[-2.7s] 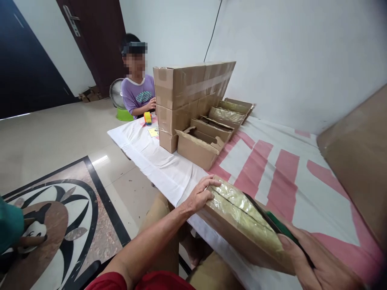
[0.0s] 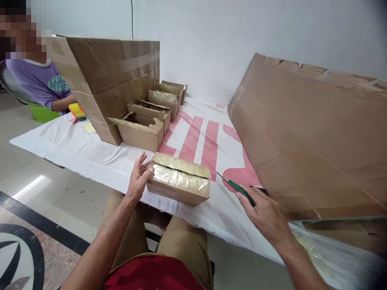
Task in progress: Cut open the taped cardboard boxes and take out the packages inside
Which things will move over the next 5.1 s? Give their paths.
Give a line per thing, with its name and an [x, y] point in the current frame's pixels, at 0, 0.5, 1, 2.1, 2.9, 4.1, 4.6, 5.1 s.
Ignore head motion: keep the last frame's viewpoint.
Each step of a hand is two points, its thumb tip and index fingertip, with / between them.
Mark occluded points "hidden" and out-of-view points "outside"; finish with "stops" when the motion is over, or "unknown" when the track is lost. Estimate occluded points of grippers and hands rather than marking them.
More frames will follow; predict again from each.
cardboard box with gold tape: [180, 179] [179, 180] [176, 184] [176, 178] [179, 173] [190, 169] [196, 169] [184, 152]
green utility knife: [239, 191] [220, 203] stops
pack of wet wipes: hidden [176, 178] [176, 178] [172, 177] [171, 177] [240, 178] [276, 220] [230, 178]
left hand: [152, 168]/[146, 153] [151, 176]/[146, 178] [148, 187]/[145, 188] [148, 188]/[145, 190] [158, 190]/[156, 156] [175, 174]/[170, 155] [175, 179]/[163, 159] [172, 159]/[161, 148]
right hand: [237, 193]/[234, 185] [224, 195]/[222, 188] [206, 171]/[202, 170] [177, 186]/[171, 172] [171, 190]/[166, 169] [248, 172]/[253, 155] [289, 216]/[298, 199] [237, 175]/[244, 170]

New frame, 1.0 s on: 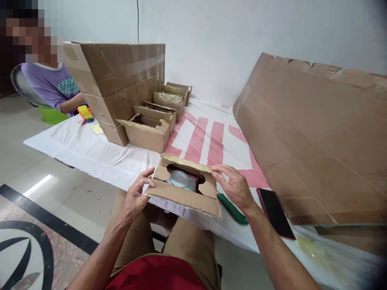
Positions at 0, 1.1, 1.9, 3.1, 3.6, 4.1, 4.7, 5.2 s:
cardboard box with gold tape: [184, 186] [184, 179] [187, 175] [197, 170] [203, 171] [191, 153] stops
pack of wet wipes: [183, 181] [179, 178] [178, 178] [251, 180] [289, 224] [238, 180] [222, 216] [196, 186]
left hand: [156, 189]/[153, 189] [156, 189]/[153, 191] [166, 191]/[163, 158] [182, 175]/[176, 156] [182, 180]/[169, 160] [178, 161]/[167, 149] [195, 207]/[194, 180] [162, 173]/[174, 166]
right hand: [214, 172]/[210, 172] [184, 187]/[177, 174] [178, 191]/[173, 170] [259, 175]/[264, 157] [303, 221]/[312, 203] [246, 177]/[253, 172] [236, 222]/[232, 199] [213, 206]/[230, 164]

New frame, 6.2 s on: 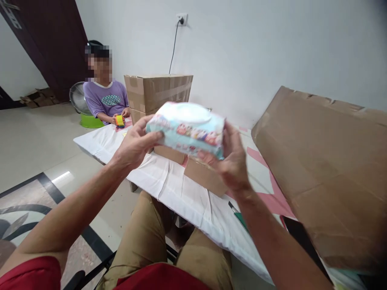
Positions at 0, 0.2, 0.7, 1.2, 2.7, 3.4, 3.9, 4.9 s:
cardboard box with gold tape: [207, 173] [207, 173] [207, 173] [207, 173] [218, 167] [201, 183] [158, 167] [157, 166]
pack of wet wipes: [186, 129] [162, 162] [164, 159] [163, 157] [169, 151] stops
left hand: [165, 133]/[160, 118] [150, 164]/[148, 156] [154, 162]/[152, 155] [154, 161]/[149, 154] [202, 161]/[194, 152] [183, 180]/[177, 165] [143, 162]/[139, 156] [158, 179]/[141, 168]
right hand: [197, 153]/[217, 118] [168, 176]/[181, 157] [172, 170]/[177, 160] [170, 175]/[171, 164] [237, 171]/[248, 155] [226, 192]/[226, 180] [171, 173]/[180, 157] [167, 186]/[183, 163]

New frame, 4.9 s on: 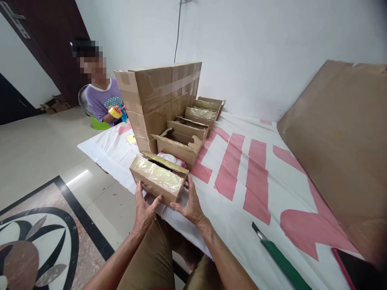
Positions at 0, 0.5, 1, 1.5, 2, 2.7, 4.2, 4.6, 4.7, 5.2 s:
cardboard box with gold tape: [158, 178] [160, 175] [161, 173] [162, 171] [163, 170] [165, 171] [158, 176] stops
left hand: [159, 194]/[141, 179] [161, 192]/[143, 177] [162, 190]/[144, 175] [164, 187]/[145, 172] [164, 186]/[146, 172] [163, 185]/[147, 172] [158, 254]/[162, 239] outside outside [153, 238]/[157, 221]
right hand: [170, 203]/[189, 174] [171, 201]/[189, 175] [172, 198]/[190, 172] [172, 196]/[190, 169] [173, 195]/[190, 169] [176, 195]/[192, 169] [251, 241]/[251, 231] [223, 254]/[218, 244] stops

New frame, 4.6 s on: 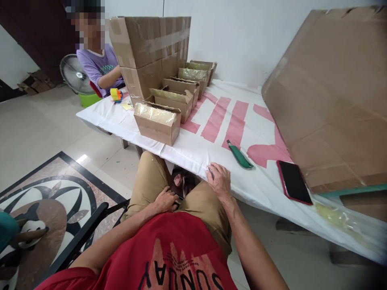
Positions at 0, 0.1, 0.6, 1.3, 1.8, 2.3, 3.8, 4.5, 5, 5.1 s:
left hand: [176, 207]/[177, 204] [175, 206]/[177, 202] [158, 171]/[160, 162] [164, 179]/[168, 173] [142, 167]/[141, 172] [160, 176]/[162, 170] [96, 120]/[84, 117] [114, 109]/[105, 108] [116, 102]/[114, 103] [116, 102]/[114, 103]

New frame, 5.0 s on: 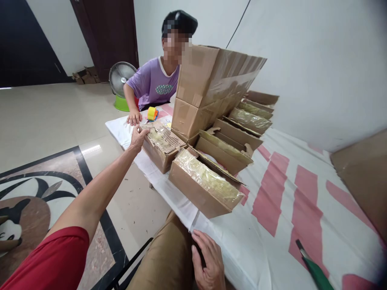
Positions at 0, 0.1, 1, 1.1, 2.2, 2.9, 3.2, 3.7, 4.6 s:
cardboard box with gold tape: [204, 184] [204, 184] [200, 182] [201, 180] [212, 165] [211, 163] [211, 163] [215, 163] [215, 163]
cardboard box with torn corrugated top: [162, 145] [161, 144] [160, 145] [160, 145] [160, 145] [160, 145] [160, 145] [160, 145] [157, 164]
open cardboard box with notched flaps: [225, 153] [225, 153] [226, 153] [226, 151] [233, 142] [234, 141] [233, 139] stops
left hand: [148, 127]/[145, 126] [148, 127]/[145, 126] [189, 200]/[178, 179] [191, 201]/[179, 178] [206, 184]/[191, 164] [206, 182]/[191, 162] [206, 181]/[191, 161] [155, 161]/[150, 143] [134, 153]/[132, 157]
right hand: [196, 245]/[191, 235] [196, 242]/[192, 231] [205, 213]/[224, 199] [204, 210]/[223, 197] [217, 193]/[230, 183] [220, 194]/[224, 185] [220, 192]/[223, 184] [206, 207]/[203, 202] [168, 194]/[176, 175]

